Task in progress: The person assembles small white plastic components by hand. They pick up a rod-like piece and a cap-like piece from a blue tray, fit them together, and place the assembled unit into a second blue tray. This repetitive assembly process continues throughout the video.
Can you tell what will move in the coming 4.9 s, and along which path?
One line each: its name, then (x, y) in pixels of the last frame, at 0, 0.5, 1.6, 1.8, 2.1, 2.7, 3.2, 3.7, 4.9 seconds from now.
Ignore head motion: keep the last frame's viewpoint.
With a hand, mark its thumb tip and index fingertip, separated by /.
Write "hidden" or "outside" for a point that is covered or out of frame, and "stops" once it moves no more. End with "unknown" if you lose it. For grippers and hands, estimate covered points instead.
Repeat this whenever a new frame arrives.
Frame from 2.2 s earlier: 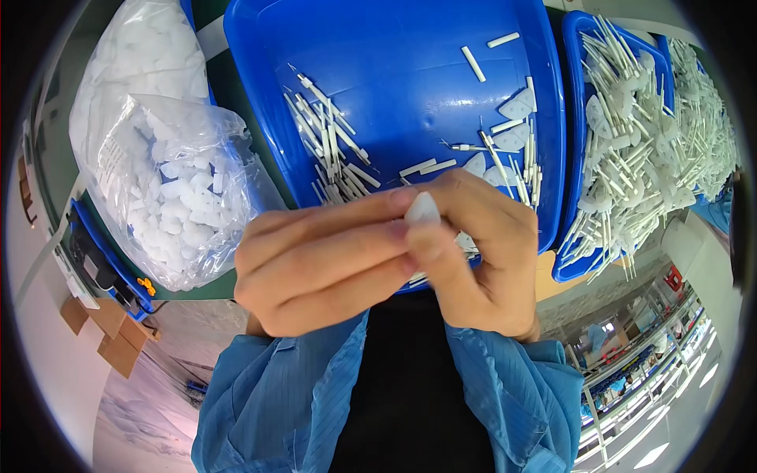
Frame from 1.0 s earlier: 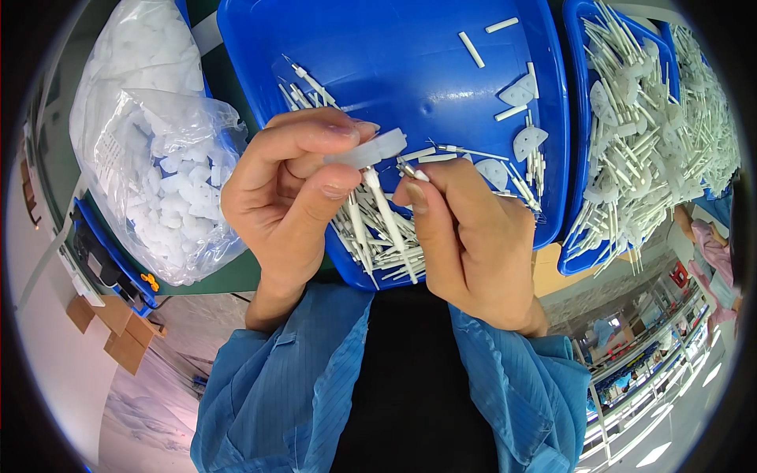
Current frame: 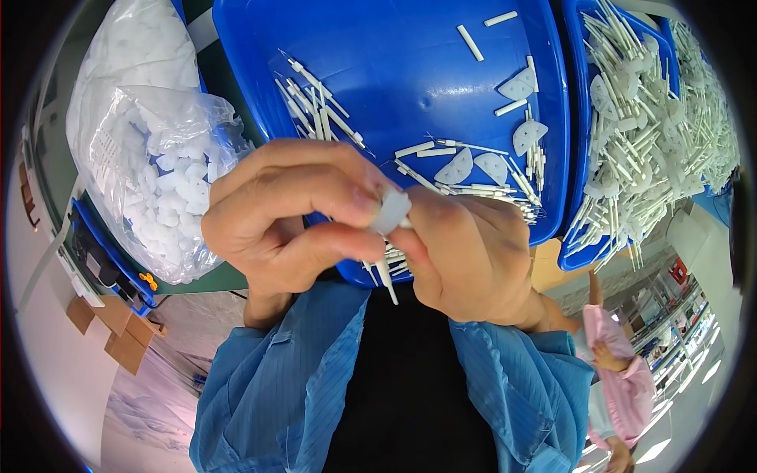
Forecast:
white fan-shaped plastic cap: (390, 212) (413, 209) (689, 225) hidden hidden hidden hidden hidden hidden
white fan-shaped plastic cap: (455, 168) (455, 168) (455, 168) (454, 160) (349, 180) (361, 148) (336, 178) (400, 177) (389, 155)
white rod with metal tip: hidden hidden hidden hidden (471, 175) (435, 182) (440, 192) (452, 173) (418, 198)
left hand: (398, 249)/(362, 193) (412, 228)/(385, 170) (451, 201)/(446, 161) (438, 173)/(450, 151) (393, 185)/(380, 145) (346, 158)/(348, 108) (368, 196)/(361, 121) (376, 186)/(381, 146) (374, 181)/(352, 139)
right hand: (377, 225)/(401, 196) (402, 219)/(405, 184) (716, 247)/(703, 223) (681, 223)/(679, 198) (475, 191)/(482, 167) (434, 188)/(427, 169) (406, 217)/(408, 187) (401, 195)/(414, 148) (412, 202)/(417, 195)

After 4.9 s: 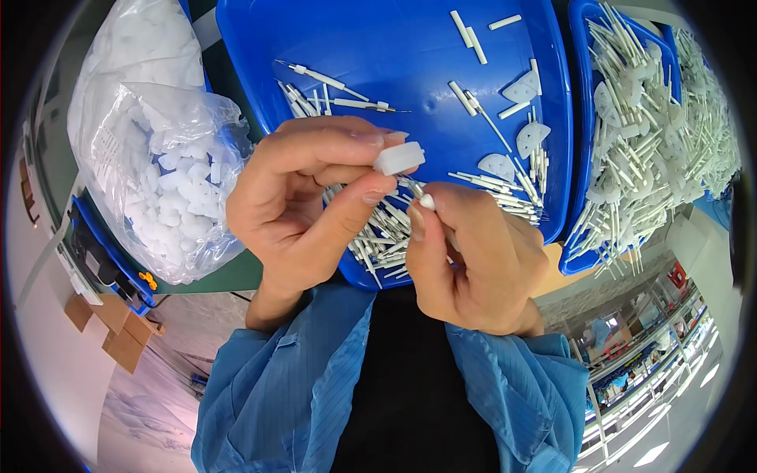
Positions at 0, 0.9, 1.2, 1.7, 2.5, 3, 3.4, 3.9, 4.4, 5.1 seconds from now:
white fan-shaped plastic cap: (399, 158) (402, 185) (407, 207) (406, 225) (402, 180) (352, 157) (368, 192) (324, 137) (359, 149) (382, 186)
white rod with metal tip: (426, 201) (423, 206) (427, 220) hidden hidden (356, 227) (352, 262) (332, 220) (370, 234) (380, 261)
white rod with metal tip: hidden hidden hidden hidden hidden (403, 180) (456, 159) (427, 205) (394, 185) (403, 198)
left hand: (382, 184)/(362, 141) (389, 203)/(373, 167) (386, 196)/(376, 184) (431, 246)/(403, 176) (424, 222)/(412, 218) (321, 211)/(317, 143) (307, 245)/(335, 170) (277, 162)/(291, 122) (320, 176)/(322, 128) (377, 225)/(348, 169)
right hand: (420, 206)/(425, 198) (412, 219)/(417, 210) (403, 236)/(419, 215) (406, 228)/(416, 194) (412, 200)/(417, 199) (427, 185)/(426, 172) (459, 175)/(448, 142) (412, 210)/(425, 192) (384, 199)/(403, 188) (385, 229)/(389, 201)

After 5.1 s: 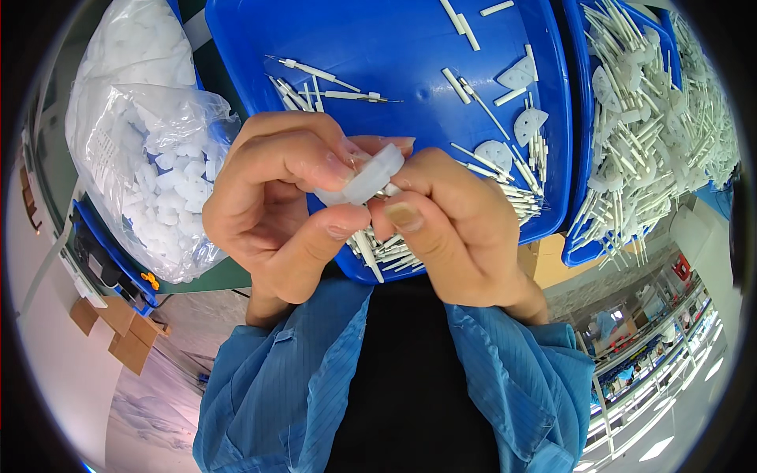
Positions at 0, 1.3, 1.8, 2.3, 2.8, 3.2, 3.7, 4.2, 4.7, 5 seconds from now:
white fan-shaped plastic cap: (367, 177) (414, 238) (324, 168) (327, 154) (338, 144) (354, 144) (375, 164) (392, 169) (350, 148) (352, 140)
white rod with metal tip: (367, 253) hidden (360, 247) (346, 236) (355, 235) (361, 235) hidden hidden hidden hidden
white rod with metal tip: (390, 189) hidden (370, 236) (362, 230) (367, 221) (380, 219) (383, 220) hidden hidden hidden
white rod with metal tip: hidden hidden hidden hidden hidden (403, 173) (440, 216) (447, 213) hidden hidden
left hand: (363, 216)/(331, 162) (408, 270)/(374, 260) (298, 222)/(272, 139) (280, 198)/(285, 116) (298, 177)/(298, 122) (329, 173)/(322, 131) (355, 188)/(342, 144) (391, 188)/(374, 151) (333, 166)/(322, 126) (330, 162)/(324, 123)
right hand: (373, 221)/(376, 193) (470, 190)/(461, 187) (434, 148)/(441, 134) (540, 169)/(527, 150) (456, 134)/(451, 109) (399, 190)/(416, 179) (406, 216)/(425, 207) (424, 208)/(430, 205) (449, 176)/(456, 138) (424, 194)/(439, 174)

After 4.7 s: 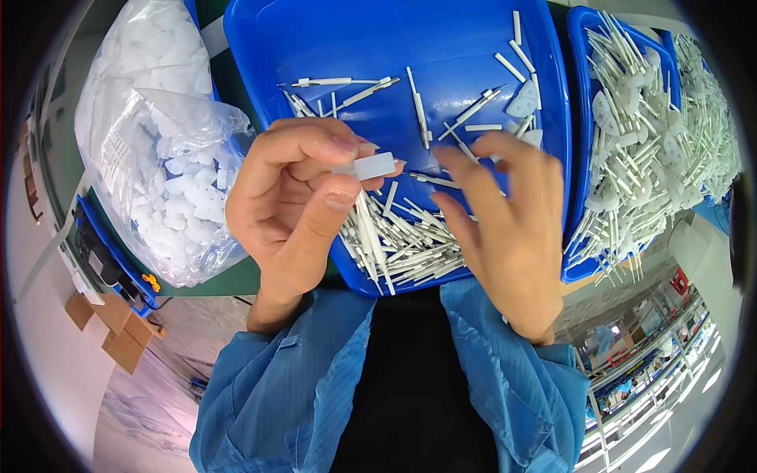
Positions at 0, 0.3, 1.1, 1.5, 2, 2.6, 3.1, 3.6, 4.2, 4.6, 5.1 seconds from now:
white fan-shaped plastic cap: (365, 167) (369, 159) (381, 182) (398, 200) (400, 210) (422, 253) (413, 251) (477, 257) (713, 236) (692, 211) hidden
white fan-shaped plastic cap: (523, 101) (523, 101) (523, 101) (523, 101) (523, 101) (523, 101) (523, 101) (523, 101) (523, 101) (523, 101) (502, 106)
white rod with metal tip: hidden (452, 201) (417, 209) (423, 212) (424, 218) hidden hidden hidden hidden hidden hidden
left hand: (349, 183)/(340, 144) (346, 179)/(342, 142) (387, 213)/(352, 165) (409, 237)/(362, 186) (404, 248)/(372, 193) (441, 270)/(434, 212) (418, 255)/(411, 258) (417, 278)/(403, 266) (412, 282)/(394, 211) (500, 130)/(511, 98) (496, 114)/(503, 87)
right hand: (455, 195)/(463, 160) (431, 213)/(447, 194) (405, 224)/(422, 216) (407, 230)/(424, 216) (400, 236)/(415, 216) (420, 250)/(426, 216) (429, 263)/(437, 220) (524, 259)/(505, 181) (706, 264)/(708, 236) (664, 255)/(678, 233) (501, 174)/(528, 158)

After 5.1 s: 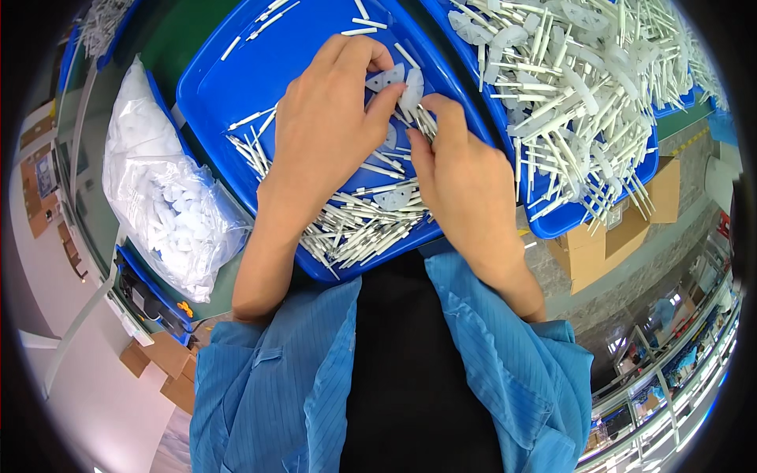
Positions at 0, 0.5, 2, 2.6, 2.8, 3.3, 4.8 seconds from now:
white fan-shaped plastic cap: (386, 79) (286, 137) (307, 152) (276, 144) (291, 144) (300, 152) (302, 181)
white rod with metal tip: hidden hidden (379, 118) (346, 175) (326, 167) (327, 172) hidden
left hand: (386, 89)/(380, 63) (310, 137)/(288, 113) (307, 167)/(276, 153) (279, 166)/(268, 137) (289, 170)/(269, 143) (301, 173)/(276, 152) (322, 232)/(273, 166)
right hand: (418, 140)/(439, 115) (542, 130)/(560, 100) (362, 136)/(371, 107) (321, 192)/(322, 153) (316, 186)/(318, 165) (327, 178)/(327, 176) (327, 211)/(300, 178)

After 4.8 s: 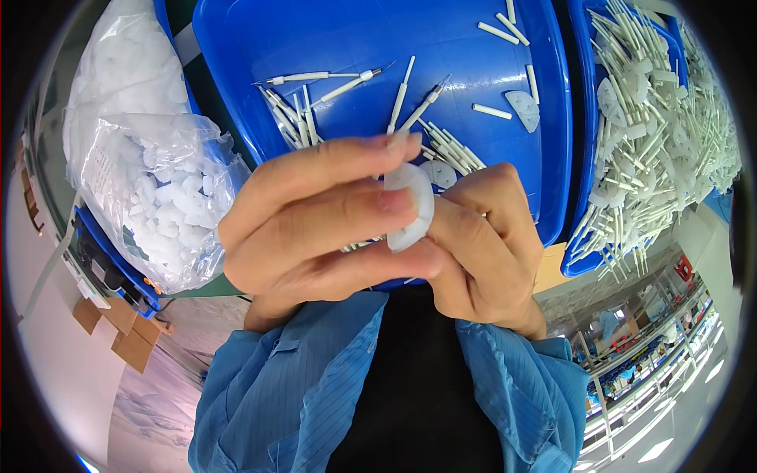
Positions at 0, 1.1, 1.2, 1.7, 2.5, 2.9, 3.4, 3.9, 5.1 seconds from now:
white fan-shaped plastic cap: (410, 207) (395, 250) (354, 219) (315, 134) (389, 168) (389, 195) (415, 211) (439, 217) (304, 144)
white rod with metal tip: hidden hidden (376, 263) (335, 225) (390, 244) (385, 267) hidden hidden (344, 234)
white rod with metal tip: hidden hidden hidden (428, 176) (419, 187) (411, 210) hidden hidden (358, 223)
left hand: (420, 272)/(405, 194) (396, 277)/(386, 284) (350, 293)/(316, 234) (269, 165)/(277, 114) (377, 209)/(345, 152) (387, 284)/(340, 184) (414, 262)/(389, 199) (419, 247)/(403, 237) (241, 212)/(264, 112)
right hand: (410, 236)/(406, 200) (432, 142)/(420, 128) (433, 124)/(410, 99) (417, 184)/(414, 168) (411, 201)/(415, 189) (383, 224)/(399, 199) (404, 232)/(418, 197) (435, 257)/(432, 226) (435, 176)/(467, 201)

